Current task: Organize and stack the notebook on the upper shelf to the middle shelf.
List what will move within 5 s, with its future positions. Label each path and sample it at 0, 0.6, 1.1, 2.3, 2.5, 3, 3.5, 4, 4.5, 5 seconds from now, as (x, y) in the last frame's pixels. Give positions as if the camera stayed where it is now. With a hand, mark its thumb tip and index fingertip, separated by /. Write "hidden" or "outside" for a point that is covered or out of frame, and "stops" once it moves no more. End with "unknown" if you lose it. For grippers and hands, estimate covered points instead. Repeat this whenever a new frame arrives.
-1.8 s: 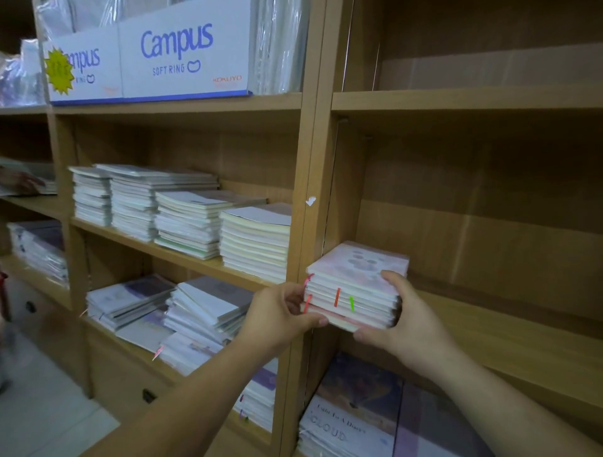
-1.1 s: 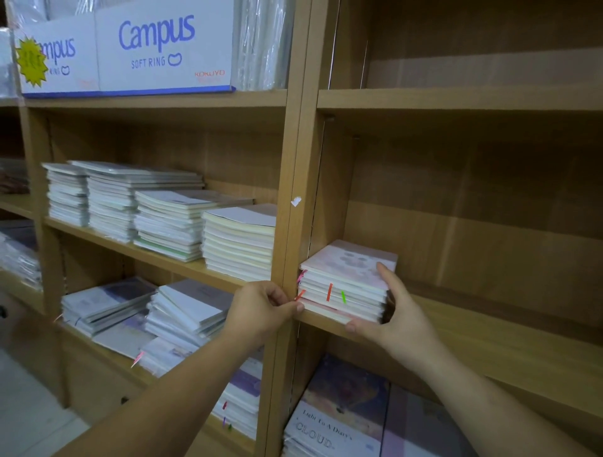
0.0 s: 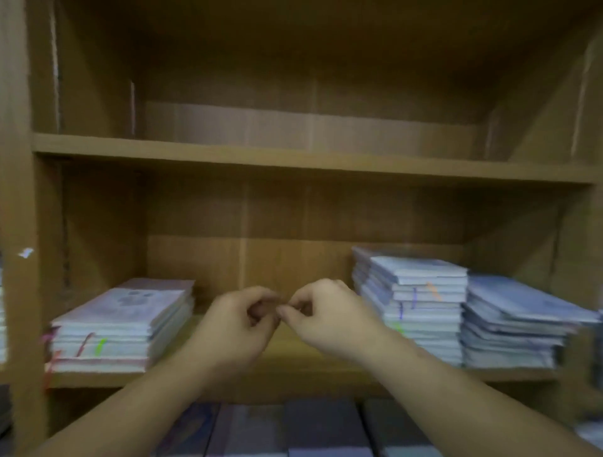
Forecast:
color-grid cover notebook stack: (413, 274) (417, 267) (427, 276) (277, 297) (272, 299) (271, 299) (241, 321) (221, 338) (209, 334) (208, 327)
left hand: (278, 314)/(286, 303) (393, 262)/(396, 275) (408, 259)/(406, 271) (248, 334)/(229, 271) (251, 334)/(220, 268) (252, 327)/(215, 281) (209, 317)/(213, 292) (197, 368)/(188, 337) (168, 371)/(145, 400) (153, 358)/(127, 395)
right hand: (277, 306)/(288, 316) (436, 255)/(443, 262) (439, 256)/(445, 265) (295, 326)/(329, 260) (292, 328)/(324, 263) (283, 330)/(311, 277) (260, 332)/(269, 289) (242, 334)/(241, 323) (214, 359)/(228, 323) (206, 366)/(225, 317)

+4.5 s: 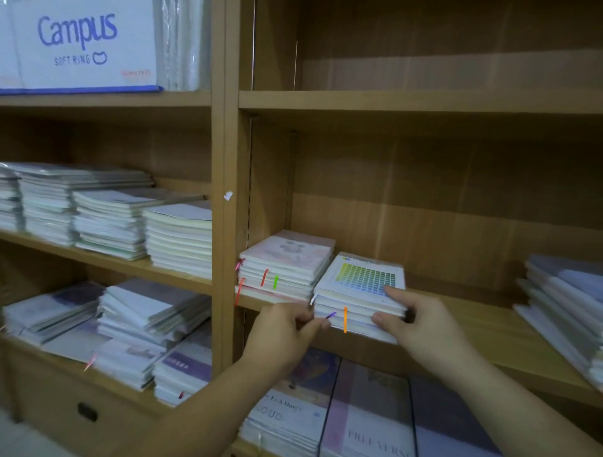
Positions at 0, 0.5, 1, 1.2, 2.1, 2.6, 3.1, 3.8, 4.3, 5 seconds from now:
color-grid cover notebook stack: (361, 292) (358, 285) (350, 282) stops
pale patterned notebook stack with green ribbon: (568, 303) (568, 303) (568, 303) (568, 303) outside outside (479, 273) (469, 277) (460, 333) (447, 321)
lavender notebook with purple ribbon: (570, 280) (570, 280) (570, 280) (570, 280) outside outside (502, 268) (488, 272) (472, 306) (456, 299)
left hand: (327, 317)/(309, 336) (313, 302)/(292, 328) (403, 305)/(399, 315) (511, 301)/(504, 301) outside outside/(602, 281) (458, 300)/(446, 276) (453, 296)/(429, 241) (447, 299)/(426, 299) (425, 350)/(408, 308)
right hand: (372, 317)/(381, 286) (361, 321)/(376, 280) (410, 304)/(417, 295) (535, 287)/(534, 288) outside outside (512, 307)/(567, 247) (507, 306)/(535, 255) (507, 305)/(493, 308) (464, 365)/(466, 303)

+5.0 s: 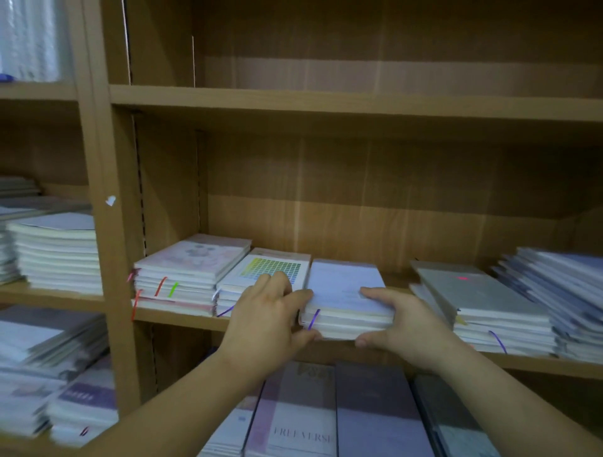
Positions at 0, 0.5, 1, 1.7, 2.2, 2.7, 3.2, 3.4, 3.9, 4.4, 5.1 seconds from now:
pale patterned notebook stack with green ribbon: (347, 306) (352, 303) hidden hidden (339, 296) stops
lavender notebook with purple ribbon: (346, 285) (350, 284) (349, 300) (349, 272) (472, 321) (483, 296) (602, 227) outside outside stops
left hand: (319, 337)/(306, 299) (342, 321)/(331, 285) (342, 342)/(331, 320) (329, 314)/(332, 290) outside/(482, 372) (596, 404)/(508, 270) outside outside (436, 325)/(449, 322) (477, 355)/(463, 284) (467, 344)/(462, 294)
right hand: (354, 345)/(359, 288) (353, 341)/(368, 279) (386, 303)/(384, 301) (404, 299)/(414, 264) (551, 319)/(584, 257) (570, 292)/(528, 260) outside outside (592, 284)/(575, 270) (496, 335)/(515, 292) (526, 344)/(529, 311)

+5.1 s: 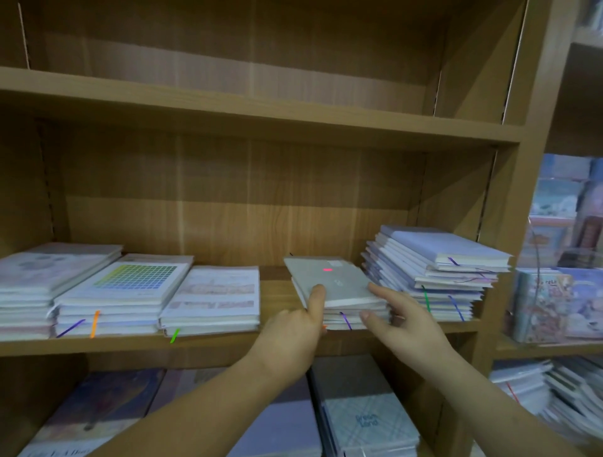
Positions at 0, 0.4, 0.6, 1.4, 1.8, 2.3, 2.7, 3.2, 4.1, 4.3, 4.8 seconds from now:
gray notebook stack with pink sticker: (336, 292) (337, 292) (337, 293) (329, 258) (320, 259) (317, 262) (318, 255) (326, 303) (317, 309) (315, 306) (299, 294)
left hand: (322, 323)/(319, 279) (313, 279)/(303, 275) (319, 290)/(304, 277) (309, 280)/(284, 218) (304, 285)/(274, 218) (296, 272)/(266, 220) (293, 263)/(272, 212) (289, 273)/(286, 271) (300, 358)/(287, 294) (296, 353)/(284, 291) (274, 330)/(250, 320)
right hand: (362, 315)/(368, 287) (378, 278)/(375, 286) (371, 291)/(370, 309) (349, 277)/(363, 221) (333, 279)/(371, 212) (324, 277)/(366, 232) (331, 278)/(364, 219) (345, 291)/(335, 278) (331, 382)/(338, 307) (335, 361)/(338, 297) (320, 334)/(321, 279)

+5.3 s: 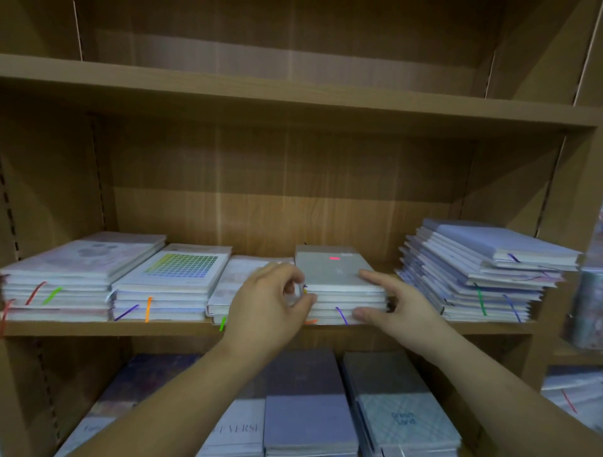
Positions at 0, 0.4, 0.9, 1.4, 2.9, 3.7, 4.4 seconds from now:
pale patterned notebook stack with green ribbon: (236, 282) (236, 282) (236, 282) (236, 282) (267, 283) (257, 289) (257, 289)
lavender notebook with purple ribbon: (499, 241) (499, 241) (499, 241) (499, 241) (499, 241) (492, 237) (507, 222)
purple notebook stack with pink ribbons: (492, 265) (492, 265) (492, 265) (492, 265) (492, 265) (490, 259) (516, 250)
left hand: (316, 296)/(304, 287) (319, 291)/(313, 274) (321, 296)/(313, 275) (315, 319)/(309, 280) (258, 301)/(257, 284) (468, 236)/(467, 251) (510, 227)/(485, 234)
right hand: (354, 317)/(358, 276) (364, 292)/(361, 277) (363, 296)/(364, 280) (364, 327)/(362, 278) (293, 301)/(297, 277) (532, 253)/(511, 243) (593, 237)/(562, 240)

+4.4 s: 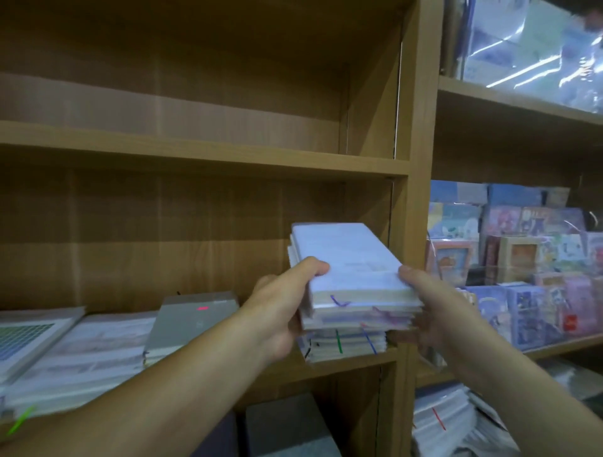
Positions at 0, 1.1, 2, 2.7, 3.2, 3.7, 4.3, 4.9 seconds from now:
lavender notebook with purple ribbon: (347, 261) outside outside outside outside outside (52, 313) (89, 309)
purple notebook stack with pink ribbons: (353, 287) outside outside outside outside outside (59, 341) (98, 330)
left hand: (333, 269)/(325, 275) outside outside outside outside outside outside/(9, 295) (52, 309)/(55, 320)
right hand: (396, 274)/(386, 275) outside outside/(129, 453) outside/(126, 454) outside/(126, 451) outside (86, 314)/(108, 293) (110, 297)/(136, 289)

